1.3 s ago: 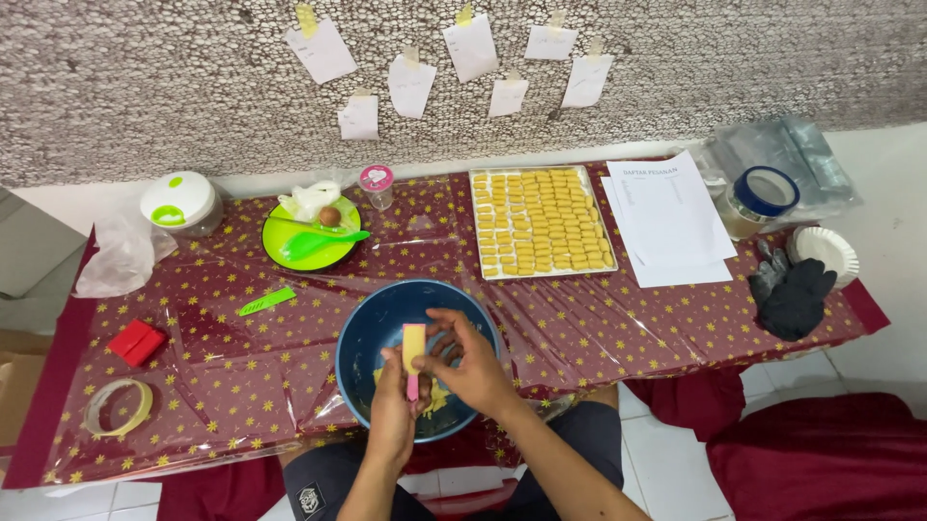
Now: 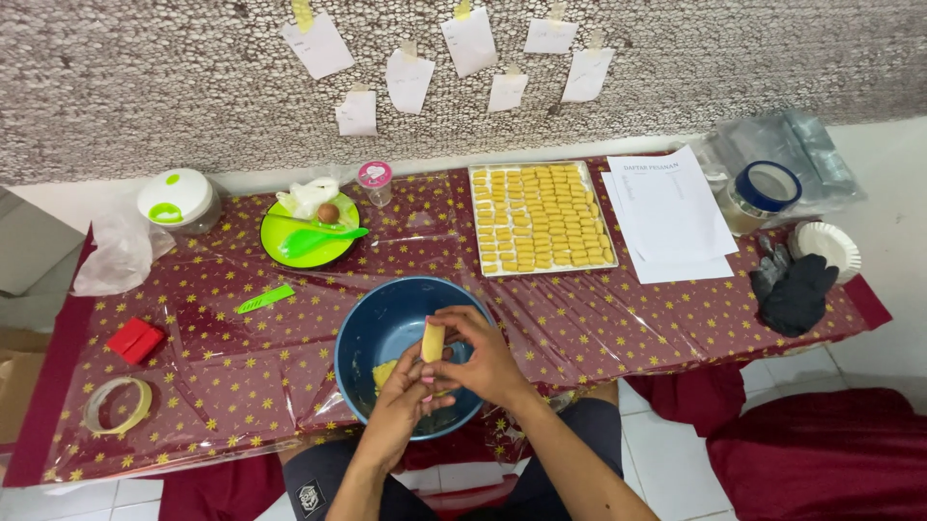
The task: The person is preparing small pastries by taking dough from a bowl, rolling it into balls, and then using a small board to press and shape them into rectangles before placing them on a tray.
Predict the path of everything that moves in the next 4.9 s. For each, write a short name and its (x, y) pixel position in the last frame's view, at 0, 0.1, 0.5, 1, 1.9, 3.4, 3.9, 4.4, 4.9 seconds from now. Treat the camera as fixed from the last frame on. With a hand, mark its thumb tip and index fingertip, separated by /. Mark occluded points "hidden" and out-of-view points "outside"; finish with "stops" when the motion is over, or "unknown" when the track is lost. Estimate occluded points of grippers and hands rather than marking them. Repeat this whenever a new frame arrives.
pink ridged shaping board: (432, 356) (434, 354) (440, 354) (445, 355) (447, 357) (443, 369) (444, 370) (447, 372) (432, 359)
small yellow dough piece: (432, 343) (435, 340) (443, 340) (448, 342) (454, 338) hidden (459, 351) (458, 355) (441, 334)
left hand: (432, 375)/(434, 339) (434, 374)/(435, 340) (437, 379)/(435, 339) (432, 386)/(441, 343) (432, 391)/(436, 345) (430, 383)/(452, 360) (430, 386)/(448, 363) (429, 394)/(450, 364) (422, 383)/(436, 350)
right hand: (425, 364)/(425, 322) (425, 362)/(428, 320) (426, 359)/(432, 311) (426, 359)/(431, 308) (428, 346)/(436, 303) (436, 334)/(438, 303) (439, 328)/(433, 309) (442, 325)/(433, 315) (439, 345)/(438, 330)

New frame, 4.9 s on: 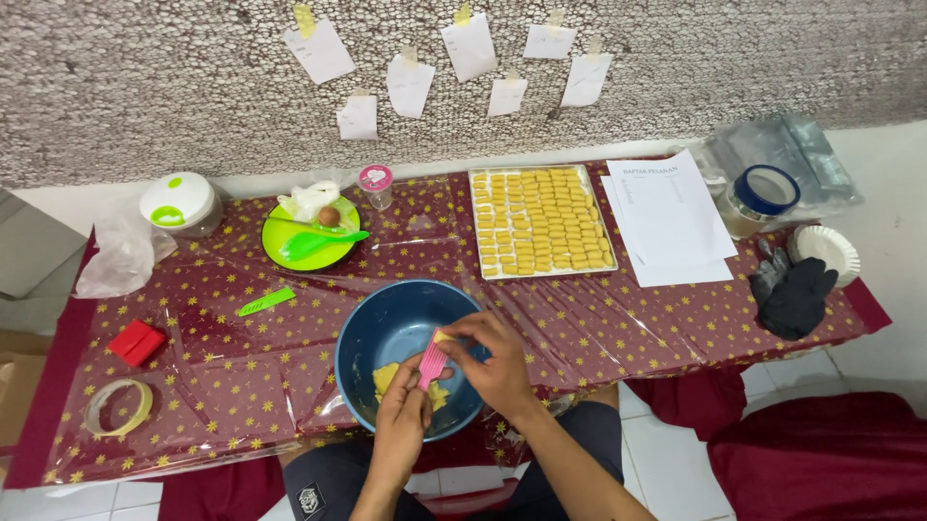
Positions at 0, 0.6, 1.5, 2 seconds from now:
pink ridged shaping board: (433, 360) (434, 357) (420, 348) (415, 379)
small yellow dough piece: (442, 336) (450, 334) (536, 243) (587, 176)
left hand: (423, 385)/(437, 352) (423, 384)/(435, 346) (399, 376)/(414, 346) (410, 386)/(407, 378)
right hand: (440, 346)/(440, 332) (452, 344)/(444, 322) (538, 252)/(535, 254) (591, 178)/(594, 173)

